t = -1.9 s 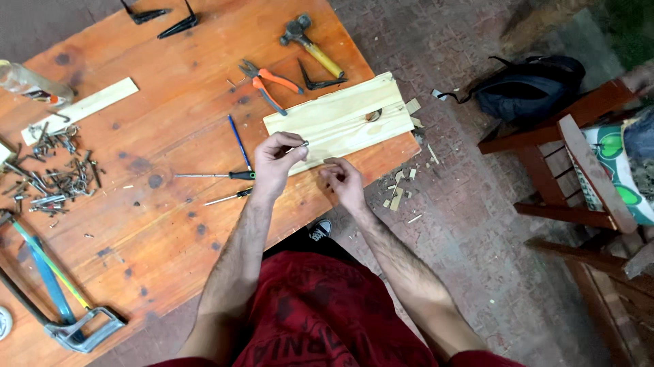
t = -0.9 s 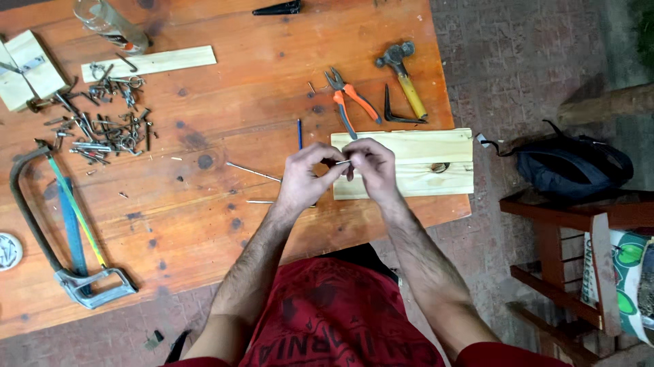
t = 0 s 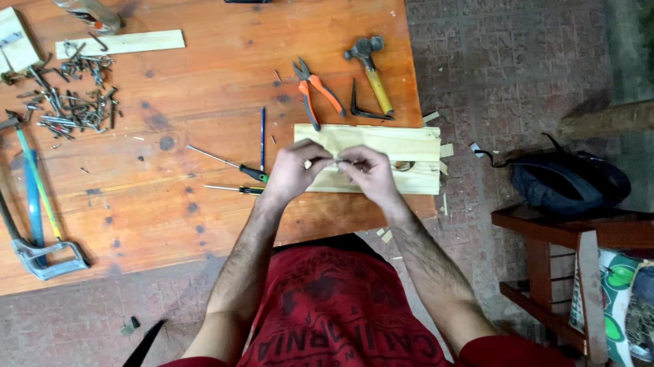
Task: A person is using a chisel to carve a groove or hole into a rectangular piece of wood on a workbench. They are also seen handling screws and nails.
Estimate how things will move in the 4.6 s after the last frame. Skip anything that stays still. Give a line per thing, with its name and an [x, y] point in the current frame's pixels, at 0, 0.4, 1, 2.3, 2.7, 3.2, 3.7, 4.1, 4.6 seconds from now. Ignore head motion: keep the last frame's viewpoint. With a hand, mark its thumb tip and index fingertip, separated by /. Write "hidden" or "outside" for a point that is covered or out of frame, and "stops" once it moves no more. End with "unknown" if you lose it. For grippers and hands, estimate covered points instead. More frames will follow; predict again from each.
pale wooden board with a knot: [367, 159] [367, 159] [367, 159] [367, 160] [367, 159] [363, 161] [364, 171] [363, 172] [346, 189]
small metal screw: [335, 161] [352, 185] [344, 173] [292, 172] hidden hidden hidden hidden hidden
left hand: [330, 162]/[330, 157] [348, 187]/[350, 183] [344, 175]/[347, 172] [296, 173]/[292, 168] [296, 167]/[292, 163] [294, 158]/[290, 154] [287, 156]/[291, 154] [315, 198]/[320, 196] [323, 192]/[317, 201]
right hand: [339, 166]/[340, 157] [350, 188]/[354, 178] [372, 188]/[374, 187] [335, 191]/[340, 174] [366, 173]/[384, 151] [429, 162]/[436, 154] [408, 178]/[420, 151] [363, 200]/[377, 144] [355, 197]/[376, 169]

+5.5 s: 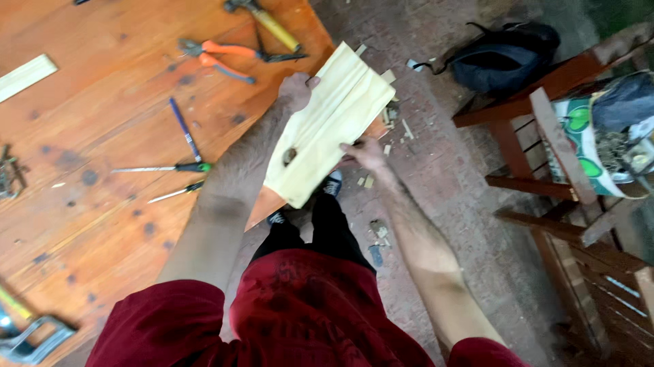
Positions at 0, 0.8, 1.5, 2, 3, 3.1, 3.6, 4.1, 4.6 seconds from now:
pale wooden board with a knot: [327, 124] [298, 112] [279, 120] [269, 129] [275, 126] stops
green and black screwdriver: [166, 168] [166, 168] [166, 168] [166, 168] [166, 168] [166, 168] [154, 182] [147, 167] [181, 143]
left hand: [318, 76]/[310, 86] [335, 92]/[308, 64] [318, 101]/[294, 69] [306, 107]/[283, 75] [201, 169]/[199, 166] [191, 174]/[191, 171] [126, 195]/[125, 193] [120, 196]/[105, 191] [138, 158]/[112, 153]
right hand: [344, 141]/[349, 140] [326, 135]/[339, 145] [353, 122]/[358, 119] [350, 120]/[353, 107] [224, 132]/[220, 127] [217, 134]/[214, 129] [173, 200]/[171, 194] [165, 174]/[163, 169] [211, 153]/[203, 142]

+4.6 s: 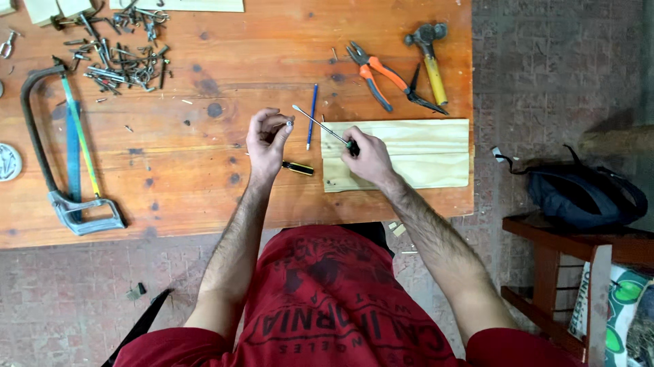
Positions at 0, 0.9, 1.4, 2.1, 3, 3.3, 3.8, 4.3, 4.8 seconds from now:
small metal screw: [289, 122] [262, 133] [299, 120] [300, 124] [303, 125] [303, 126] [308, 134] [348, 140] [446, 162]
green and black screwdriver: [330, 131] [268, 139] stops
yellow and black screwdriver: [286, 165] [315, 149] [336, 137] [341, 143] [343, 142] [344, 146] [347, 157] [381, 163] [475, 187]
left hand: [292, 125]/[278, 110] [262, 135]/[257, 129] [296, 123]/[299, 118] [297, 122]/[301, 120] [299, 124]/[301, 120] [302, 127]/[304, 124] [306, 131]/[308, 131] [347, 138]/[350, 137] [450, 162]/[450, 162]
right hand: [344, 152]/[345, 140] [286, 162]/[280, 154] [344, 146]/[338, 137] [346, 147]/[339, 141] [346, 148]/[341, 141] [348, 153]/[345, 146] [350, 167]/[351, 162] [388, 173]/[396, 161] [490, 197]/[495, 184]

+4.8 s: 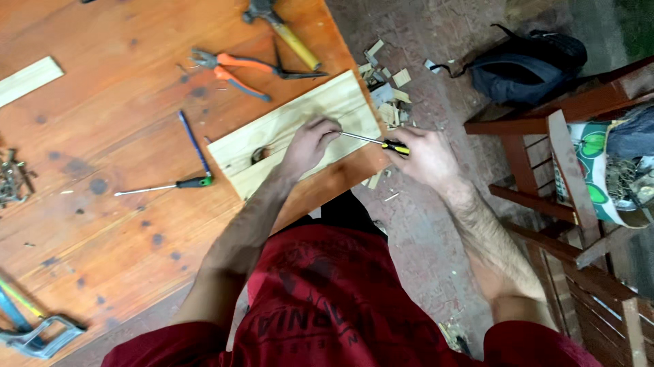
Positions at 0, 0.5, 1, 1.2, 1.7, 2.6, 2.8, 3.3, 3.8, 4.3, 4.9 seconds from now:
yellow and black screwdriver: [378, 142] [405, 121] [381, 88] [376, 87] [371, 87] [366, 88] [372, 86] [363, 89] [367, 86] stops
left hand: [341, 131]/[341, 130] [378, 124]/[378, 124] [364, 99]/[364, 96] [360, 95]/[361, 93] [356, 93]/[358, 95] [355, 91]/[359, 92] [358, 92]/[359, 93] [356, 98]/[354, 87] [357, 99]/[357, 93] stops
right hand: [388, 151]/[385, 138] [418, 126]/[415, 119] [409, 77]/[406, 85] [394, 72]/[390, 71] [385, 74]/[378, 66] [386, 78]/[387, 81] [391, 83]/[391, 87] [377, 85]/[382, 93] [378, 86]/[375, 93] [383, 89]/[387, 90] [371, 92]/[382, 93]

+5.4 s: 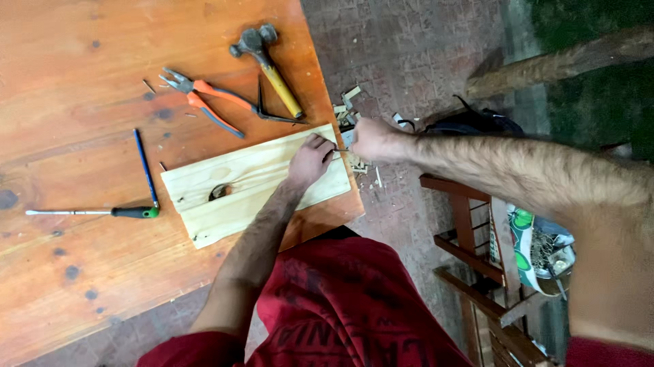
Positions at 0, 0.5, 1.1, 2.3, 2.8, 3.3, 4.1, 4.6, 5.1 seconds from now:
right hand: [356, 149]/[361, 159] [359, 155]/[357, 153] [351, 147]/[349, 154] [356, 156]/[368, 159] [363, 147]/[361, 148] [356, 148]/[358, 148] [356, 151]/[366, 149] [360, 149]/[354, 149] [351, 149]/[357, 155]

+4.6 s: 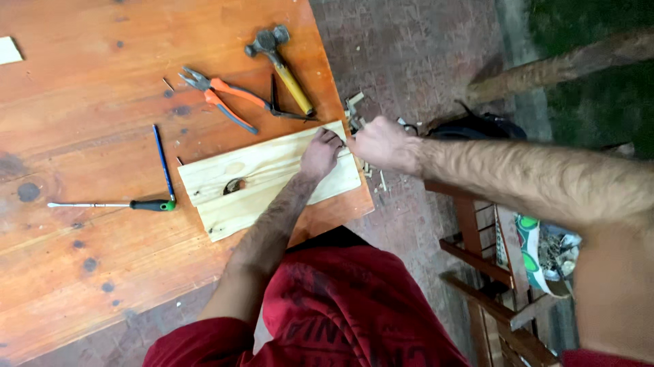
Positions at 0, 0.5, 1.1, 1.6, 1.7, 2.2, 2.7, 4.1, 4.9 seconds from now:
right hand: [368, 146]/[362, 146] [359, 146]/[365, 151] [371, 147]/[364, 142] [371, 148]/[374, 152] [362, 147]/[367, 148] [370, 143]/[373, 144] [355, 144]/[364, 153] [363, 153]/[373, 151] [352, 138]/[359, 146]

